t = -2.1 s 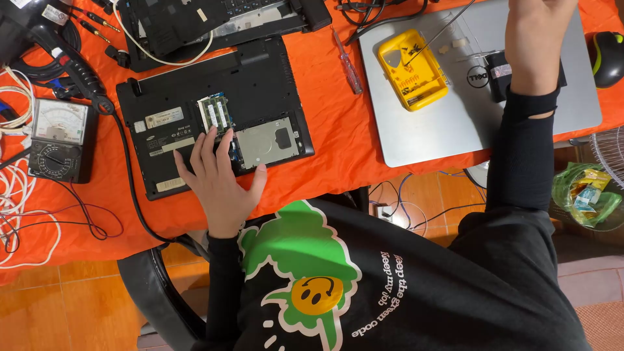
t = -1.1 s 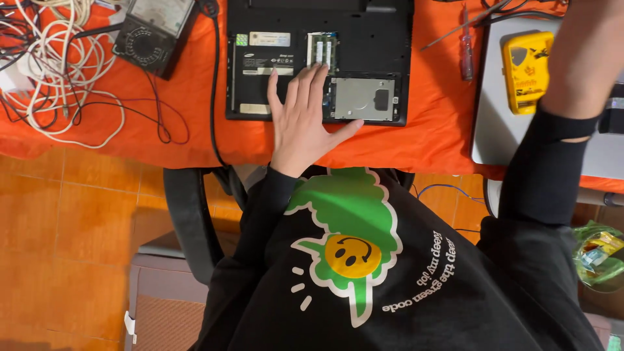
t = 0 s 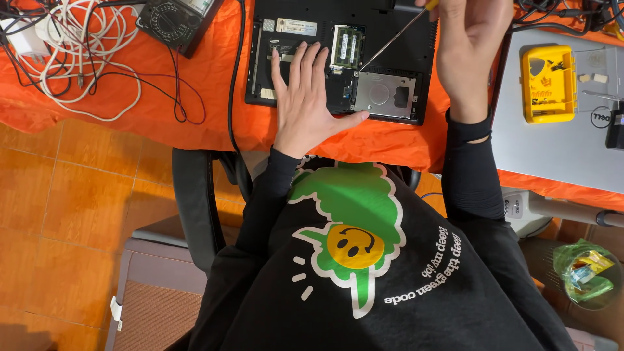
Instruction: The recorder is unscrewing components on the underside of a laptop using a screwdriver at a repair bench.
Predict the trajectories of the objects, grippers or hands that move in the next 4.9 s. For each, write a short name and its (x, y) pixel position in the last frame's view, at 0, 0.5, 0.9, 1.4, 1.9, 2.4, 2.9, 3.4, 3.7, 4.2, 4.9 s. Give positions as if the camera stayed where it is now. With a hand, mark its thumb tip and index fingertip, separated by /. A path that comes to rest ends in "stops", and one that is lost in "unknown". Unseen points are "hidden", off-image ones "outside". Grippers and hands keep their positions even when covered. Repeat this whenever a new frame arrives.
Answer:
long screwdriver with yellow and red handle: (425, 10) (412, 14) (404, 20) (384, 12) (377, 1) (377, 10) (381, 14) (379, 15) (379, 6) stops
left hand: (367, 113)/(320, 51) (366, 113)/(318, 52) (365, 114)/(318, 50) (364, 112)/(318, 49) (363, 109)/(317, 45) (364, 110)/(318, 46) (360, 110)/(318, 47) (361, 113)/(332, 57) (357, 111)/(340, 82) (354, 107)/(342, 81) (355, 104)/(334, 83)
right hand: outside outside (415, 1)/outside (363, 13)/(382, 2) (357, 13)/outside (363, 23)/outside (367, 20)/outside (386, 10)/outside (373, 9)/outside (389, 8)/outside outside

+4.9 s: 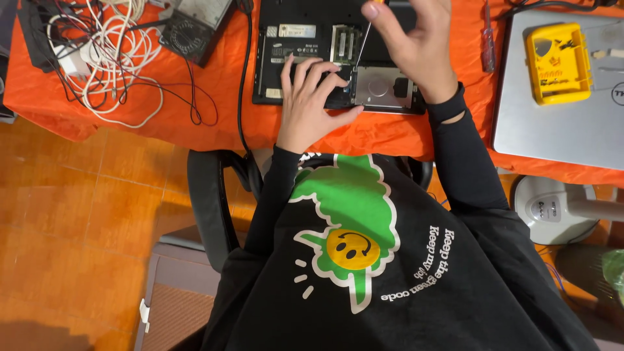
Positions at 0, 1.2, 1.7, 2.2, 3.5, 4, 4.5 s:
long screwdriver with yellow and red handle: (373, 10) (372, 16) (375, 14) (377, 17) (369, 12) outside hidden
left hand: (358, 107)/(338, 88) (359, 111)/(340, 89) (359, 112)/(338, 96) (361, 113)/(341, 96) (358, 117)/(345, 93) (365, 118)/(356, 92) (365, 117)/(359, 90)
right hand: (370, 6)/outside (377, 7)/(375, 2) (369, 15)/outside (377, 12)/outside (364, 16)/outside (485, 2)/outside outside

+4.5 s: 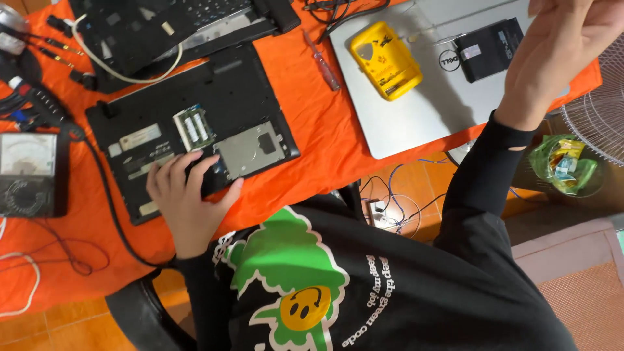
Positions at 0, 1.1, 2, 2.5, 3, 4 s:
long screwdriver with yellow and red handle: hidden (508, 27) (529, 27) (540, 27) (540, 33) (534, 78)
left hand: (237, 178)/(213, 162) (242, 181)/(218, 165) (243, 180)/(218, 164) (250, 178)/(214, 155) (249, 188)/(215, 166) (250, 207)/(213, 191)
right hand: outside (543, 8)/(531, 2) unknown

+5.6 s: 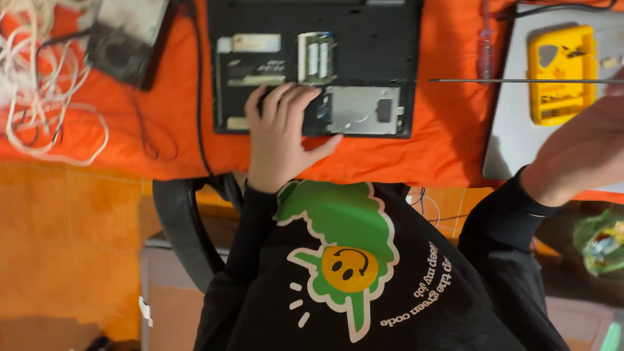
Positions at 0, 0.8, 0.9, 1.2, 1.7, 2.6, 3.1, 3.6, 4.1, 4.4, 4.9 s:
long screwdriver with yellow and red handle: (595, 81) (424, 89) (420, 89) (418, 88) (416, 86) (415, 83) (423, 83) (425, 83) (327, 57) (321, 38) (316, 38)
small dark screw: (432, 80) (315, 121) (315, 121) (315, 120) (314, 118) (316, 112) (313, 110) (313, 111) (302, 131) (304, 138) (309, 133)
left hand: (339, 133)/(313, 91) (327, 131)/(289, 80) (327, 130)/(289, 79) (326, 129)/(288, 78) (327, 127)/(290, 76) (311, 112)/(287, 77) (309, 112)/(286, 76) (312, 117)/(287, 77) (327, 124)/(291, 76) stops
right hand: outside (459, 81)/(467, 66) (452, 79)/(460, 65) (447, 79)/(458, 64) (446, 75)/(458, 62) (444, 73)/(456, 61) (455, 76)/(467, 61) (457, 75)/(472, 57) (336, 29)/(348, 15) (320, 12)/(322, 6) (310, 12)/(310, 10)

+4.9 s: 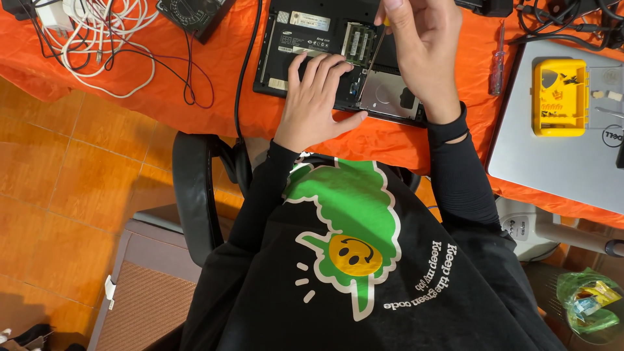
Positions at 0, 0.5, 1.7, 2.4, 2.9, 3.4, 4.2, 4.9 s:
long screwdriver with yellow and red handle: (386, 23) (383, 27) (386, 52) (388, 54) (384, 58) (385, 57) (385, 68) (385, 59)
right hand: outside/(386, 4) (387, 2)/(382, 6) (385, 50)/(389, 6) (370, 57)/(382, 22) (369, 69)/(374, 37) (381, 60)/(376, 36) (383, 65)/(379, 40) (375, 65)/(381, 39)

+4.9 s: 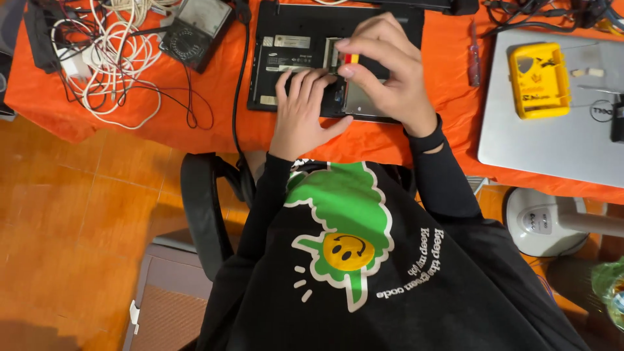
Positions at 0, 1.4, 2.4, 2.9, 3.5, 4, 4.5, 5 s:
left hand: (351, 119)/(331, 79) (352, 122)/(334, 99) (352, 123)/(331, 92) (352, 124)/(330, 95) (334, 103)/(327, 87) (335, 109)/(328, 85) (334, 112)/(324, 80) (353, 120)/(328, 82)
right hand: (341, 71)/(342, 48) (350, 67)/(349, 39) (347, 73)/(347, 50) (353, 72)/(350, 50) (344, 73)/(344, 55) (347, 74)/(344, 52) (356, 68)/(358, 22) outside

